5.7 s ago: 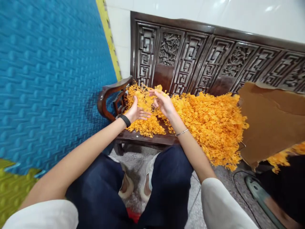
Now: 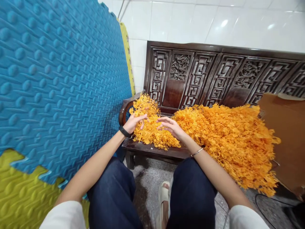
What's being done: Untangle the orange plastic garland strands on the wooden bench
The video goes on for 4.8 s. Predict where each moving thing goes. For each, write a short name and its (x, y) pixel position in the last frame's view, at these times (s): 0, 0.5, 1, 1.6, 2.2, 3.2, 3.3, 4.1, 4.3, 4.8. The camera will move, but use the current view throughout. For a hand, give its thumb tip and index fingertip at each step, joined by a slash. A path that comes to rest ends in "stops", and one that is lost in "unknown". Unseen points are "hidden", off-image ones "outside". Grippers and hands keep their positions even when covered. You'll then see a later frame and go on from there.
orange plastic garland strand: (142, 113) (141, 137) (151, 150) (139, 144) (139, 141) (140, 145) stops
left hand: (148, 115)/(149, 108) (154, 136)/(154, 134) (154, 137)/(151, 139) (150, 129)/(150, 131) (143, 125)/(142, 127) (148, 131)/(147, 126) (149, 132)/(148, 129) (149, 126)/(148, 130) (147, 124)/(147, 127) (147, 126)/(146, 129)
right hand: (161, 123)/(158, 120) (159, 122)/(159, 119) (148, 137)/(150, 134) (148, 124)/(151, 124) (154, 113)/(154, 112) (146, 126)/(144, 124) (145, 130)/(144, 128) (146, 123)/(148, 125) (144, 120)/(147, 122) (159, 114)/(159, 115)

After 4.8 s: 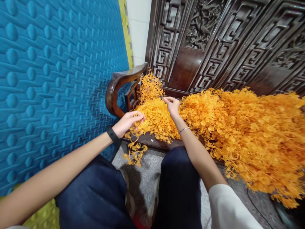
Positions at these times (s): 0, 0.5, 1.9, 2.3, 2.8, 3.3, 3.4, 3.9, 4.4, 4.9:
orange plastic garland strand: (135, 145) (136, 142) (139, 138) (140, 149) (139, 145) (135, 142) (137, 142) (135, 147) (138, 144) (139, 143)
left hand: (148, 116)/(145, 120) (146, 111)/(142, 115) (149, 108)/(146, 111) (150, 116)/(148, 118) (154, 118)/(150, 123) (151, 114)/(149, 119) (150, 112)/(148, 118) (149, 120)/(149, 125) (143, 113)/(145, 116) (145, 111)/(139, 114)
right hand: (164, 98)/(164, 99) (150, 108)/(148, 106) (151, 97)/(153, 99) (160, 97)/(162, 97) (159, 98)/(160, 99) (144, 109)/(149, 110) (148, 102)/(153, 105) (170, 102)/(173, 101) (163, 105)/(168, 104) (142, 114)/(145, 114)

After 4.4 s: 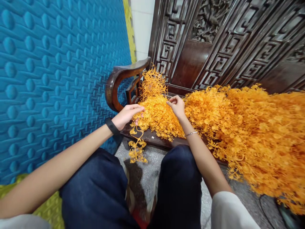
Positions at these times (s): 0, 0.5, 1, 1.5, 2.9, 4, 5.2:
orange plastic garland strand: (137, 140) (138, 139) (149, 136) (133, 140) (137, 141) (132, 142) (137, 142)
left hand: (144, 109)/(146, 112) (145, 107)/(139, 109) (147, 106)/(142, 106) (141, 114)/(138, 115) (145, 113)/(141, 111) (135, 116)/(137, 118) (146, 114)/(144, 112)
right hand: (166, 101)/(170, 101) (142, 110)/(146, 110) (147, 102)/(148, 104) (169, 94)/(169, 95) (143, 115)/(143, 108) (165, 100)/(168, 98) (142, 115)/(143, 111)

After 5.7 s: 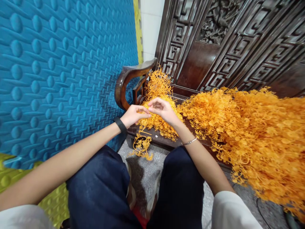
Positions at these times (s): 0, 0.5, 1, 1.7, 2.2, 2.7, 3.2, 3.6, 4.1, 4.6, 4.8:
orange plastic garland strand: (142, 139) (140, 141) (137, 132) (143, 132) (144, 132) (155, 141) (156, 125) (158, 124) (157, 137) (155, 154) (155, 153)
left hand: (152, 116)/(150, 115) (150, 110)/(150, 113) (149, 103)/(149, 104) (150, 111)/(150, 113) (144, 107)/(145, 108) (154, 114)/(149, 118) (154, 111)/(148, 116) (156, 107)/(149, 112) (159, 116)/(148, 124) (157, 125)/(154, 126) (154, 121)/(152, 122)
right hand: (147, 110)/(149, 106) (150, 104)/(151, 105) (150, 96)/(147, 98) (165, 98)/(165, 98) (144, 120)/(143, 115) (152, 104)/(155, 104) (159, 100)/(161, 99) (161, 97)/(162, 95) (179, 89)/(181, 88) (158, 101)/(154, 102) (158, 102)/(155, 101)

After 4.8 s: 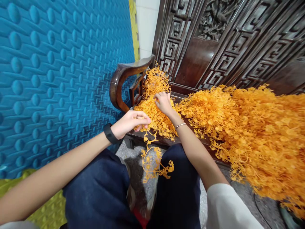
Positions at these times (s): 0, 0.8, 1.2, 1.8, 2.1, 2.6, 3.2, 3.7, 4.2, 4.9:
orange plastic garland strand: (154, 156) (140, 143) (143, 132) (148, 130) (151, 132) (148, 124) (129, 163) (131, 149) (127, 129) (135, 129)
left hand: (152, 122)/(150, 123) (143, 109)/(140, 110) (147, 120)/(136, 111) (140, 109)/(141, 111) (142, 113)/(147, 116) (141, 109)/(134, 114) (133, 119)/(134, 125) (136, 119)/(137, 122) (127, 105)/(122, 110) (141, 116)/(136, 120)
right hand: (157, 101)/(153, 100) (143, 118)/(141, 112) (138, 116)/(142, 111) (149, 101)/(153, 101) (148, 101)/(152, 102) (149, 97)/(149, 97) (171, 88)/(175, 88) (152, 103)/(149, 97) (133, 122)/(135, 116) (140, 102)/(143, 103)

